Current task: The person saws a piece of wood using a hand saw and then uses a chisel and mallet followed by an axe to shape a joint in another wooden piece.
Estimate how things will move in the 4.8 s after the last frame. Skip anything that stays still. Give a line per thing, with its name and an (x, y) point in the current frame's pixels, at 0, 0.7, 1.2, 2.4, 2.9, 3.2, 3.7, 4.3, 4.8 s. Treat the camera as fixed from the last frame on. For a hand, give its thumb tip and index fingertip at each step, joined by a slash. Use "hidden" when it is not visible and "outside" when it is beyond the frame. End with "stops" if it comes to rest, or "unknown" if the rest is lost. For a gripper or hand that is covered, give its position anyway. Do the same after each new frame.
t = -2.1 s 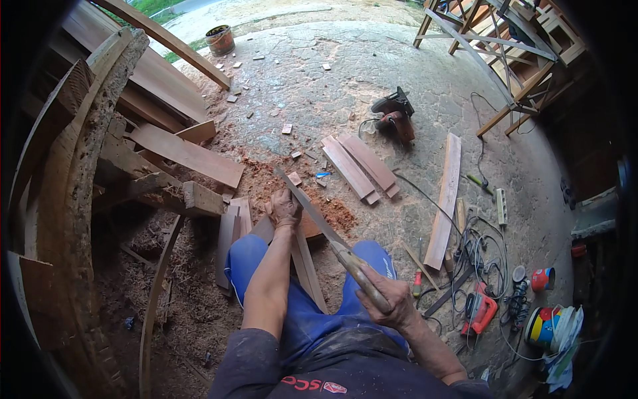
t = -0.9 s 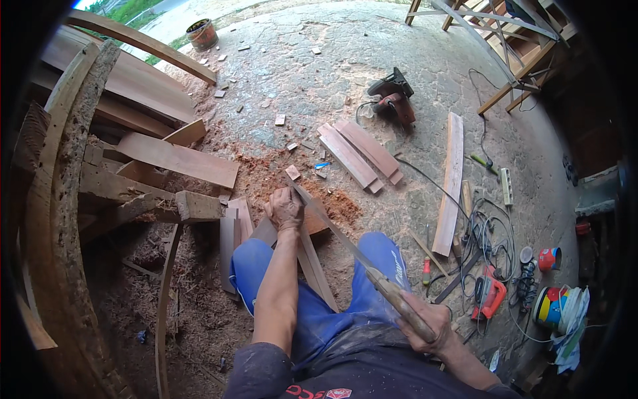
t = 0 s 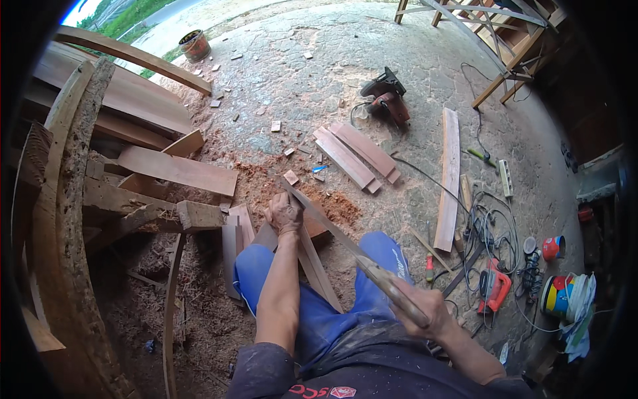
hand saw: (351, 247) (312, 199) (309, 198) (340, 234) (354, 238) (330, 217) (380, 214) (384, 215) (381, 226)
left hand: (293, 196)/(291, 198) (301, 193)/(300, 195) (304, 193)/(299, 193) (283, 191)/(284, 198) (282, 193)/(283, 199) (282, 189)/(283, 195) (271, 222)/(259, 215) (249, 242)/(259, 232) (315, 221)/(279, 195)
right hand: (394, 304)/(391, 279) (344, 245)/(334, 218) (343, 244)/(331, 218) (386, 283)/(375, 262) (406, 285)/(397, 262) (368, 258)/(361, 231) (408, 267)/(412, 245) (412, 271)/(419, 245) (407, 281)/(414, 256)

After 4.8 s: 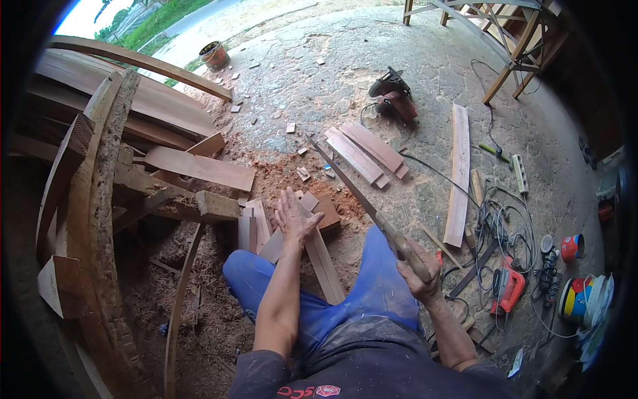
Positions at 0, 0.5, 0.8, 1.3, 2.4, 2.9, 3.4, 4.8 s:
hand saw: (371, 211) (349, 223) (350, 221) (324, 218) (297, 190) (289, 180) (288, 184) (321, 217)
short board with tenon ends: (281, 235) (286, 220) (283, 223) (279, 225) (280, 225) (282, 225) (280, 232) (276, 230)
left hand: (319, 215)/(286, 192) (303, 185)/(303, 187) (300, 182)/(302, 189) (295, 180)/(303, 188) (297, 181)/(303, 187) (304, 183)/(307, 189) (308, 189)/(308, 191) (293, 183)/(297, 194)
right hand: (399, 265)/(405, 240) (382, 271)/(382, 250) (384, 268)/(382, 246) (365, 272)/(362, 249) (324, 230)/(318, 206) (312, 209)/(305, 186) (311, 220)/(307, 194) (366, 269)/(354, 249)

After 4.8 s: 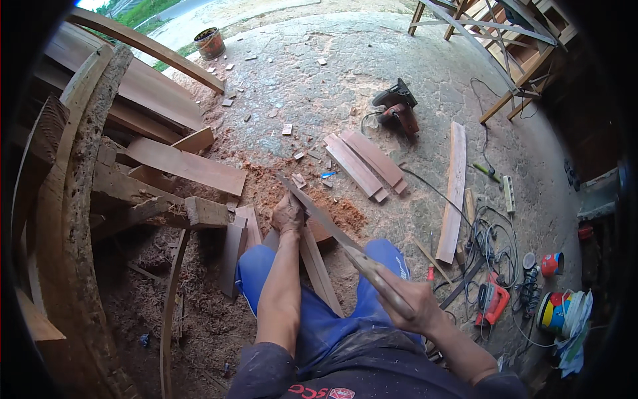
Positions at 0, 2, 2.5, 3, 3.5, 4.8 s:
hand saw: (339, 237) (298, 212) (376, 206) stops
short board with tenon ends: (272, 238) (259, 238) (284, 214) (306, 233) (324, 264) (277, 220)
left hand: (294, 189)/(296, 200) (281, 213)/(290, 213) (303, 210)/(284, 166) (254, 169)/(248, 161) (290, 200)/(283, 200) (229, 205)/(260, 187)
right hand: (383, 293)/(374, 275) (362, 269)/(351, 248) (411, 254)/(402, 248) (346, 288)/(344, 257) (355, 299)/(348, 288) (418, 363)/(424, 361)

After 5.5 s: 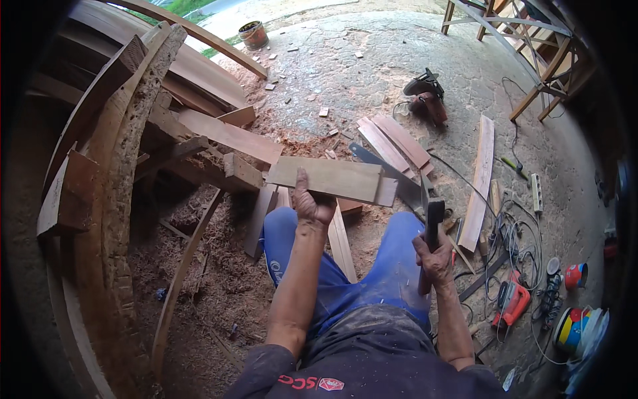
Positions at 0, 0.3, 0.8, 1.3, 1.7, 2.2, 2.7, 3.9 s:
short board with tenon ends: (330, 180) (374, 196) (387, 216) (296, 168) (289, 179) (308, 161) (318, 150) (313, 160)
small axe: (433, 221) (448, 211) (400, 200) (413, 223) (399, 240) (405, 236) (412, 234) (411, 210)
left hand: (298, 169)/(315, 161) (353, 182)/(367, 178) (384, 231)/(382, 189) (293, 170)/(268, 153) (281, 184)/(266, 170) (308, 159)/(302, 155) (331, 151)/(316, 135) (315, 154)/(298, 135)
right hand: (413, 240)/(419, 238) (423, 219)/(432, 221) (394, 221)/(405, 216) (407, 242)/(419, 237) (399, 258)/(410, 254) (401, 256)/(413, 251) (405, 250)/(414, 247) (407, 240)/(418, 220)

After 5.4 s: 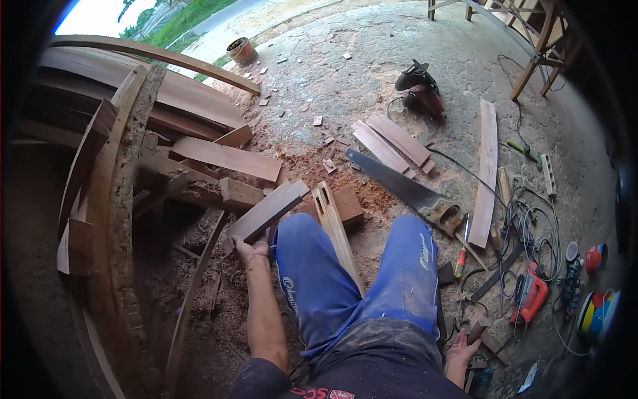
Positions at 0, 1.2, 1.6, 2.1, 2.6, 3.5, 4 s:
short board with tenon ends: (266, 213) (295, 246) (293, 250) (323, 244) (329, 241) (337, 239) (335, 241)
wood-handled chisel: (473, 337) (379, 214) (369, 213) (336, 232) (324, 231) (322, 244) (327, 229)
long timber with mortise slots: (338, 237) (340, 229) (351, 237) stops
left hand: (229, 235)/(241, 224) (360, 254)/(324, 234) (328, 243)/(295, 227) (324, 265)/(310, 240) (342, 261)/(314, 245) (350, 252)/(324, 241) (347, 256)/(325, 246)
right hand: (482, 338)/(474, 334) (374, 239)/(380, 236) (371, 244)/(374, 229) (369, 269)/(368, 238) (371, 260)/(364, 235) (378, 267)/(367, 246) (377, 261)/(367, 246)

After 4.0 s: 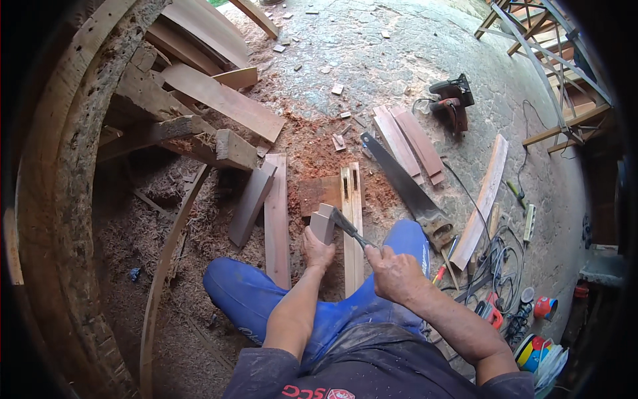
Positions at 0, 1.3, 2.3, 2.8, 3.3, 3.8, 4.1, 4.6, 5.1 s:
wood-handled chisel: (359, 238) (360, 234) (350, 224) (363, 232) (358, 231) (360, 232) (367, 228) (354, 224) (360, 226)
right hand: (381, 270)/(374, 251) (386, 259)/(379, 245) (368, 248)/(361, 237) (387, 256)/(383, 244) (387, 254)/(379, 241) (387, 252)/(380, 241) (389, 246)/(382, 236) (380, 244)/(373, 234) (386, 248)/(376, 234)

